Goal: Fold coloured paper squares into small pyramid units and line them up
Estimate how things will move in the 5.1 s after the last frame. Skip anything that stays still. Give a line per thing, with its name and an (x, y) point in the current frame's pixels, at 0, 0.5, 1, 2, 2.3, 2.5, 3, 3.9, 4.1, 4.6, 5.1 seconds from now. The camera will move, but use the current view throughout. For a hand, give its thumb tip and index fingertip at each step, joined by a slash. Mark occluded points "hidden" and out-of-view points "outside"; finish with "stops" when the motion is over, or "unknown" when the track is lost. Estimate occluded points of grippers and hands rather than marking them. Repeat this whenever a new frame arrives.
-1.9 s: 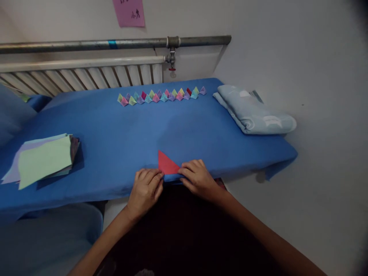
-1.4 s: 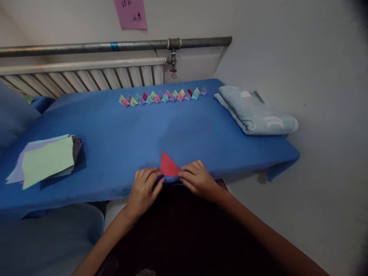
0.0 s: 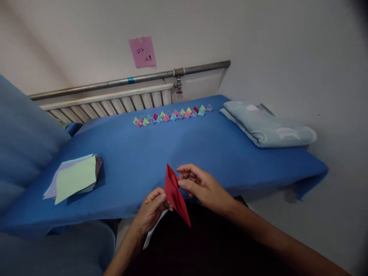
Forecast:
red folded paper: (175, 195) (188, 199) (183, 181) (182, 185) (177, 187) (177, 188) (177, 190) (178, 166) stops
left hand: (167, 193)/(167, 200) (176, 194)/(174, 203) (187, 187)/(179, 168) (175, 183)/(176, 179) (175, 181)/(169, 178) (175, 181)/(167, 169) (175, 176)/(175, 181) (172, 162)/(174, 159) (174, 166)/(179, 165) (175, 170)/(178, 163) (172, 164)/(175, 165)
right hand: (179, 180)/(176, 172) (182, 192)/(179, 184) (188, 176)/(186, 178) (188, 179)/(182, 179) (187, 184)/(182, 174) (183, 178)/(179, 171) (180, 182)/(177, 175) (182, 161)/(179, 160) (183, 163)/(179, 165) (185, 167)/(180, 164) (185, 164)/(180, 164)

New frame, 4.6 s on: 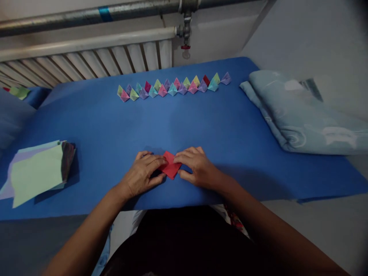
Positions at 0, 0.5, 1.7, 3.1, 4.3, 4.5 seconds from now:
left hand: (165, 174)/(170, 164) (162, 167)/(166, 166) (160, 162)/(164, 158) (164, 170)/(165, 164) (159, 163)/(158, 164) (159, 162)/(158, 164)
right hand: (179, 170)/(173, 165) (179, 166)/(173, 165) (179, 157)/(180, 157) (171, 166)/(168, 167) (169, 161)/(169, 164) (169, 159)/(170, 164)

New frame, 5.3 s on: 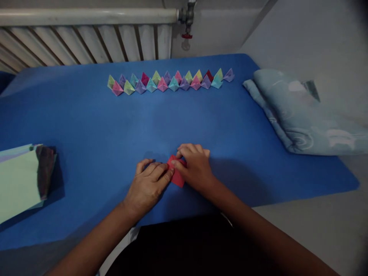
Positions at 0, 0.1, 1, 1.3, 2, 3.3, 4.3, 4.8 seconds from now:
red folded paper: (176, 171) (176, 171) (177, 168) (173, 151) (176, 164) (175, 177) (173, 169) (173, 169)
left hand: (167, 175)/(175, 170) (167, 174)/(174, 170) (170, 168)/(165, 166) (172, 153)/(162, 158) (173, 160)/(168, 163) (168, 184)/(172, 176) (165, 174)/(162, 178) (166, 173)/(161, 177)
right hand: (175, 159)/(176, 159) (174, 155)/(176, 155) (200, 150)/(200, 148) (192, 154)/(188, 151) (179, 162)/(175, 165) (183, 180)/(177, 178) (185, 169)/(187, 173) (185, 168)/(187, 172)

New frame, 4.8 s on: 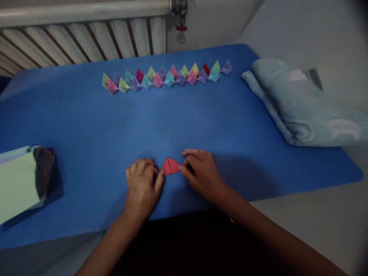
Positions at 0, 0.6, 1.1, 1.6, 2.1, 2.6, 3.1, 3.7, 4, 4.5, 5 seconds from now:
red folded paper: (170, 166) (173, 166) (169, 166) (166, 164) (165, 170) (167, 168) (174, 166) (175, 166) (177, 166) (171, 162) (187, 153)
left hand: (162, 170)/(158, 175) (165, 174)/(170, 171) (164, 180)/(171, 173) (163, 183)/(172, 173) (150, 193)/(161, 177) (165, 186)/(172, 173) (170, 179)/(174, 171) (172, 171)/(172, 167) (173, 171)/(173, 169) (166, 163)/(168, 164) (181, 156)/(182, 154)
right hand: (181, 165)/(184, 169) (180, 164)/(184, 169) (179, 177)/(174, 171) (172, 182)/(166, 167) (173, 184)/(165, 166) (174, 186)/(167, 165) (193, 181)/(185, 166) (200, 174)/(194, 165) (200, 175)/(194, 166) (202, 173)/(196, 166) (196, 163)/(193, 159)

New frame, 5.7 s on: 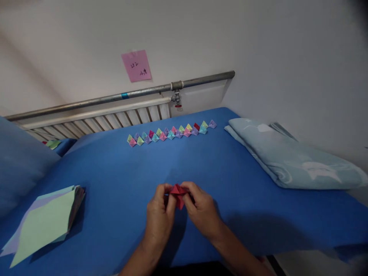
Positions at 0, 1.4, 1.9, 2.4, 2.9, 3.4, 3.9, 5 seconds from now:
red folded paper: (179, 195) (168, 205) (166, 199) (166, 205) (169, 207) stops
left hand: (173, 192)/(174, 190) (167, 189)/(168, 196) (162, 186)/(163, 194) (157, 200)/(165, 195) (165, 209)/(171, 204) (162, 215)/(167, 203) (164, 214)/(166, 206) (164, 214)/(169, 208)
right hand: (186, 192)/(178, 189) (172, 200)/(172, 189) (170, 205)/(168, 196) (172, 210)/(165, 207) (179, 207)/(171, 207) (176, 210)/(169, 209) (176, 207)/(170, 208) (176, 206)/(171, 209)

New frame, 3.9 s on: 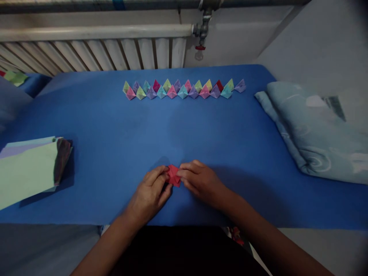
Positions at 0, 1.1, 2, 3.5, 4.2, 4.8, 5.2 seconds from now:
left hand: (169, 183)/(172, 176) (168, 182)/(175, 177) (169, 181)/(175, 177) (171, 169)/(172, 173) (169, 169)/(168, 168) (168, 173)/(170, 168) (166, 174)/(171, 168)
right hand: (183, 178)/(175, 177) (184, 177)/(177, 178) (184, 177)/(178, 177) (181, 168)/(181, 173) (180, 167)/(181, 171) (181, 168)/(185, 170) (174, 172)/(183, 171)

